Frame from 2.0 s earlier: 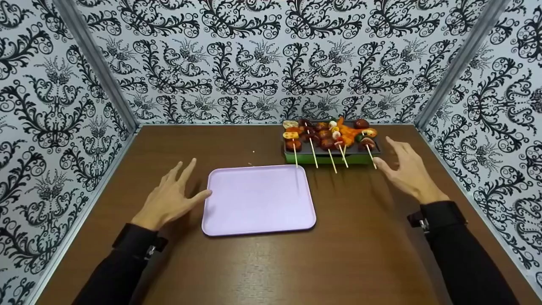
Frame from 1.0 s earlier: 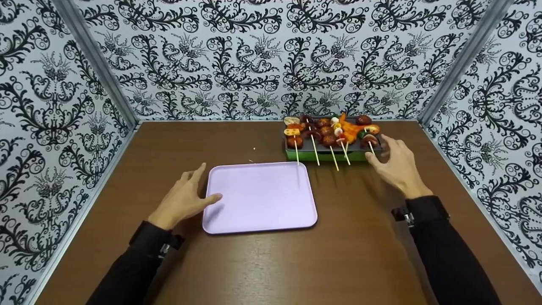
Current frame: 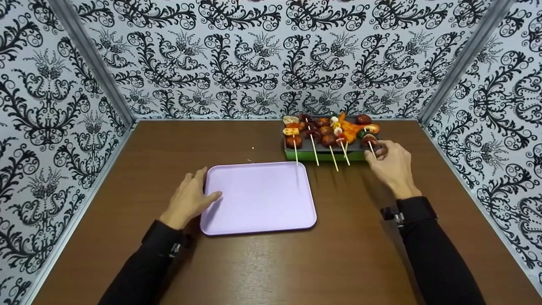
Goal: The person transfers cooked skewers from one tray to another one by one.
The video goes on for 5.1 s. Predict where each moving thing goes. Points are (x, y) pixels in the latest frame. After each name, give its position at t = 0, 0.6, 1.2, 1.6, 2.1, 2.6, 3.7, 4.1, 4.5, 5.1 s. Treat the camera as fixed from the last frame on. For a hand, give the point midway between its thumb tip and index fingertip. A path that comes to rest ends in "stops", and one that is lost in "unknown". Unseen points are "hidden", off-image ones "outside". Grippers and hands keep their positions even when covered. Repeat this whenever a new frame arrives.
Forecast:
shrimp, green pepper and mushroom skewer: (367, 134) (367, 133) (367, 134) (367, 133) (367, 133) (370, 133) (348, 127) (331, 130) (310, 136) (270, 154)
right hand: (374, 150) (374, 152) (374, 153) (373, 155) (372, 157) (375, 156) (354, 155) (337, 161) (317, 170) (281, 188)

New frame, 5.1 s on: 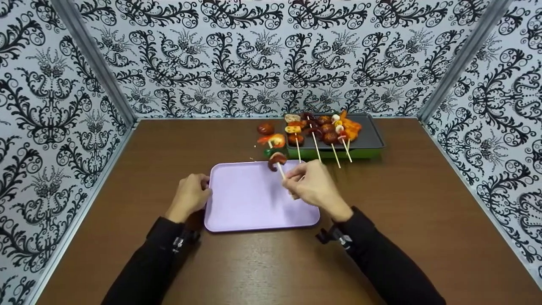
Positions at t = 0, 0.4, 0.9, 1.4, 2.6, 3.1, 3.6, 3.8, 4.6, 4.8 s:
shrimp, green pepper and mushroom skewer: (274, 152) (259, 165) (244, 179) (234, 186) (224, 191) stops
right hand: (285, 185) (272, 196) (257, 207) (247, 214) (225, 226) (230, 218) (244, 194) (251, 184) (284, 152) (290, 149)

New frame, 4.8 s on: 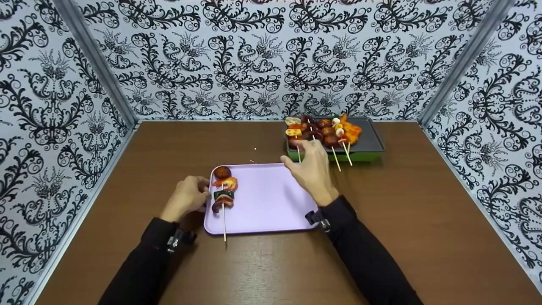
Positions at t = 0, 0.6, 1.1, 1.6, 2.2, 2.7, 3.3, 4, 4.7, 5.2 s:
lotus root and mushroom skewer: (295, 134) (295, 134) (295, 134) (294, 134) (294, 134) (294, 133) (290, 130) (279, 139) (265, 159) (257, 172)
right hand: (290, 152) (302, 149) (300, 154) (300, 157) (299, 158) (299, 158) (296, 158) (286, 171) (273, 194) (265, 207)

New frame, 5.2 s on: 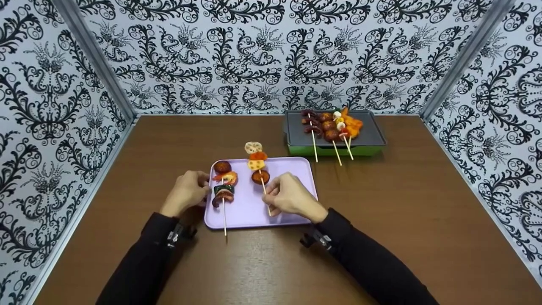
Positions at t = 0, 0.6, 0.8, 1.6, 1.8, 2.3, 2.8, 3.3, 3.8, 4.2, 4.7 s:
lotus root and mushroom skewer: (257, 166) (249, 178) (246, 180) (242, 185) stops
right hand: (266, 202) (259, 214) (256, 217) (247, 223) (247, 224) (245, 221) (246, 217) (249, 213) (255, 199) (260, 190) (270, 176)

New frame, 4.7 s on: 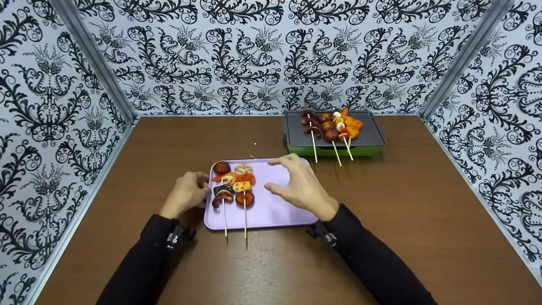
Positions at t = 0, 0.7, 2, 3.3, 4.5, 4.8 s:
dark red curled meat skewer: (311, 125) (311, 125) (312, 125) (308, 134) (303, 131) (293, 135)
right hand: (269, 177) (292, 157) (314, 155) (317, 163) (309, 167) (301, 174)

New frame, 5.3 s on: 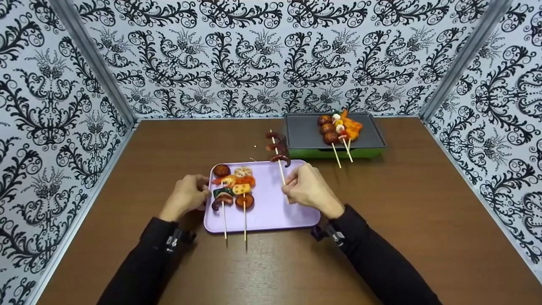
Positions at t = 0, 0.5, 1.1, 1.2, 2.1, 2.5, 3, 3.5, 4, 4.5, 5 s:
dark red curled meat skewer: (277, 150) (267, 164) (260, 177) (260, 178) (258, 185) stops
right hand: (288, 191) (278, 204) (273, 216) (273, 218) (262, 227) (262, 225) (265, 213) (270, 200) (286, 181) (307, 161) (325, 154)

